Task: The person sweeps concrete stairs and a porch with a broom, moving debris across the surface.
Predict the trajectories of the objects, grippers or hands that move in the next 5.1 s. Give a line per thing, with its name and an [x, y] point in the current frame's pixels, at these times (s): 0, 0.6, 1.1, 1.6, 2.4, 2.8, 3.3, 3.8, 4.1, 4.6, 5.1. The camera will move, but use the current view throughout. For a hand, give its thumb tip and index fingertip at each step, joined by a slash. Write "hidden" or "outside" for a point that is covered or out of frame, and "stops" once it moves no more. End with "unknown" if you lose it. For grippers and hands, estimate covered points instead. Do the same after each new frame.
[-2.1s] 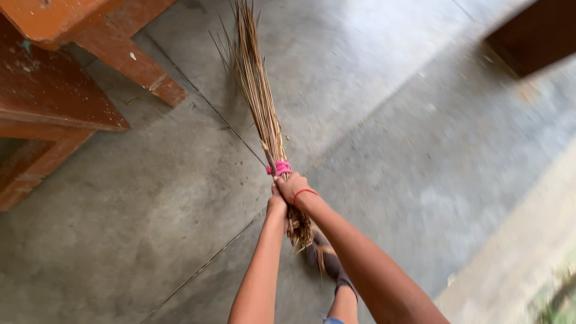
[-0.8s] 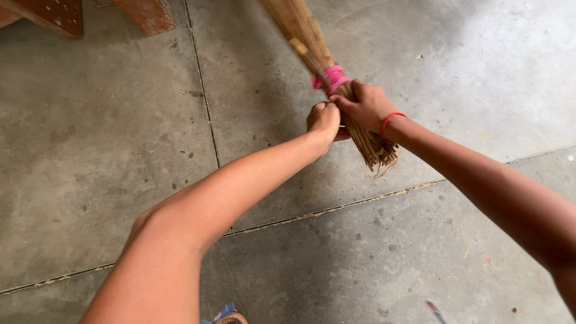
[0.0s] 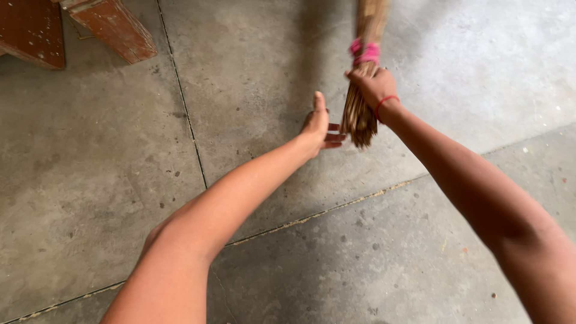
stick broom with pink binding: [370, 29] [284, 60] [254, 60] [307, 76] [318, 64] [311, 75] [301, 89] [318, 64] [299, 62] [350, 79] [348, 96]
left hand: [322, 92]/[331, 110] [293, 94]/[297, 106] [273, 94]/[252, 99] [286, 121]/[288, 124] [287, 102]/[291, 97] [284, 124]/[283, 102] [238, 159]/[239, 114] [258, 127]/[252, 113] [267, 129]/[253, 122] [280, 137]/[273, 125] [258, 127]/[261, 118]
right hand: [349, 73]/[357, 80] [288, 99]/[309, 105] [273, 88]/[278, 97] [265, 103]/[277, 111] [287, 92]/[316, 84] [279, 103]/[311, 92] [261, 131]/[282, 131] [270, 128]/[240, 73] [264, 117]/[253, 102] [299, 127]/[295, 116] [287, 126]/[282, 112]

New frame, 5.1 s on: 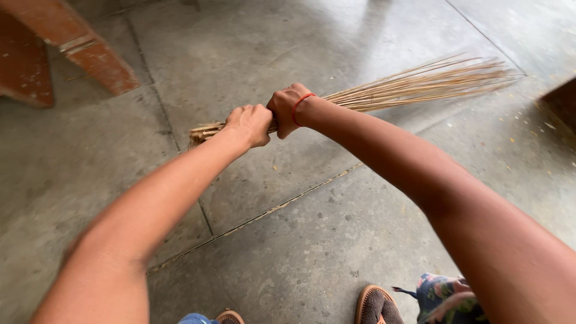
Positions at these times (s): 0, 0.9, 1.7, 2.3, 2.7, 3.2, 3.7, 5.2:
stick broom with pink binding: [342, 102] [284, 88] [254, 124] [269, 239] outside [204, 311] outside outside
left hand: [261, 138]/[263, 129] [201, 133]/[197, 126] [272, 153]/[263, 172] [276, 290]/[295, 305] outside outside outside outside
right hand: [287, 135]/[282, 122] [228, 126]/[223, 116] [267, 163]/[247, 173] [281, 280]/[293, 275] outside outside outside outside

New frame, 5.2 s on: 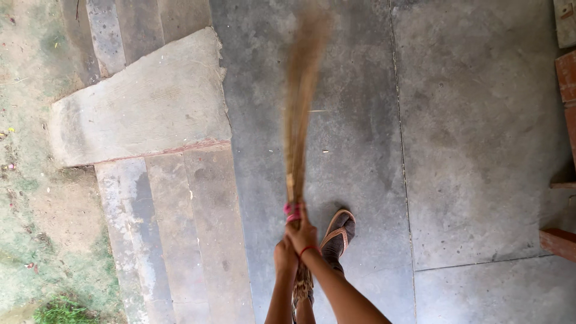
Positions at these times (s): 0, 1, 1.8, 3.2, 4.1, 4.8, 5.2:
stick broom with pink binding: [295, 176] [292, 182] [320, 254] [292, 293] [313, 262] [305, 260] [301, 249]
left hand: [288, 231]/[292, 239] [293, 234]/[299, 245] [306, 311]/[312, 312] outside [316, 315]/[326, 321] [307, 312]/[317, 314] [299, 301]/[310, 305]
right hand: [288, 218]/[306, 193] [292, 229]/[304, 201] [309, 307]/[325, 283] outside/[312, 312] [321, 322]/[328, 290] [310, 316]/[317, 283] [305, 305]/[312, 274]

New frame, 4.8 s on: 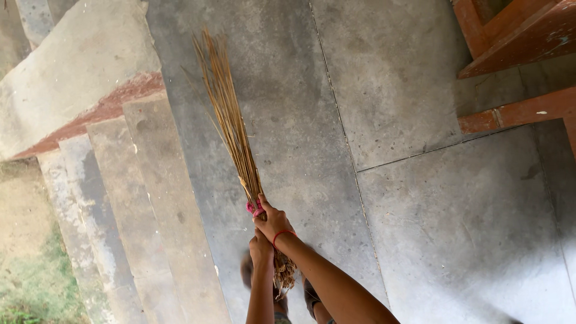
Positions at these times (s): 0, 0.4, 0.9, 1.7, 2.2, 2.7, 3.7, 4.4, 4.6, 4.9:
stick broom with pink binding: [248, 176] [242, 164] [241, 145] [265, 53] outside outside outside outside outside outside
left hand: [257, 225]/[270, 232] [248, 216]/[262, 225] [252, 198]/[265, 208] [261, 94]/[274, 109] [236, 2]/[248, 25] outside outside outside outside outside
right hand: [256, 221]/[262, 194] [249, 209]/[254, 183] [253, 189]/[257, 163] [264, 91]/[276, 72] outside outside outside outside outside outside

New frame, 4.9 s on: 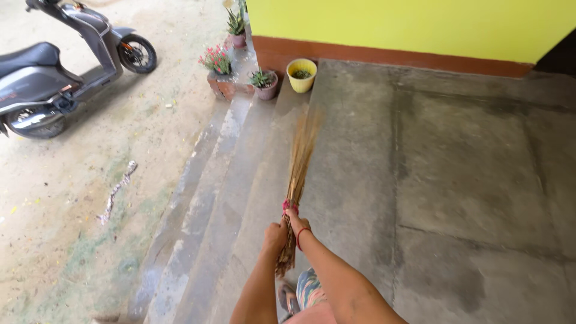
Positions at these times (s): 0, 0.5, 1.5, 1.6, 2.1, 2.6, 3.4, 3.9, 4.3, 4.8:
stick broom with pink binding: [294, 189] [284, 163] [249, 133] [249, 131] [260, 125] [264, 120] [268, 131] [265, 127] [269, 125] [269, 106]
left hand: [282, 217]/[280, 228] [271, 194]/[271, 205] [237, 155]/[238, 168] [237, 152]/[238, 164] [242, 142]/[240, 153] [244, 132]/[242, 142] [244, 138]/[243, 144] [241, 127]/[244, 134] [246, 127]/[250, 130] [251, 111]/[257, 114]
right hand: [288, 210]/[289, 224] [269, 189]/[277, 196] [238, 155]/[245, 162] [237, 154]/[245, 161] [244, 142]/[249, 151] [246, 133]/[249, 143] [246, 134]/[245, 142] [243, 129]/[244, 136] [248, 127]/[250, 134] [254, 109]/[266, 115]

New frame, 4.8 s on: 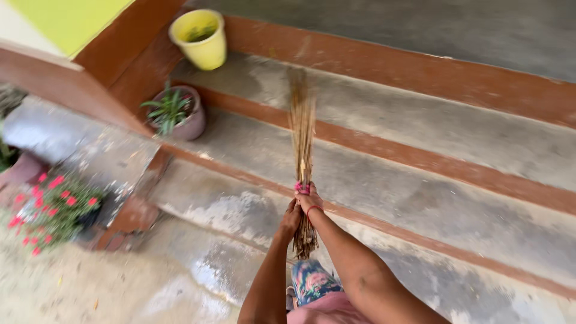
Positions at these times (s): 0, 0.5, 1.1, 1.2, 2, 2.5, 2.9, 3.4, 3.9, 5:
stick broom with pink binding: [303, 168] [411, 243] [452, 277] [414, 259] [372, 239] [432, 276] [375, 271] [398, 302] outside [466, 309]
left hand: [297, 199]/[296, 195] [387, 274]/[386, 275] [416, 315]/outside [386, 301]/[393, 313] [373, 281]/[386, 296] [408, 307]/outside [350, 297]/[354, 317] outside outside outside
right hand: [296, 192]/[310, 181] [387, 266]/[398, 258] [422, 297]/[435, 294] [389, 282]/[402, 274] [361, 273]/[372, 255] [406, 300]/[437, 295] [345, 295]/[374, 285] outside/[402, 316] outside outside

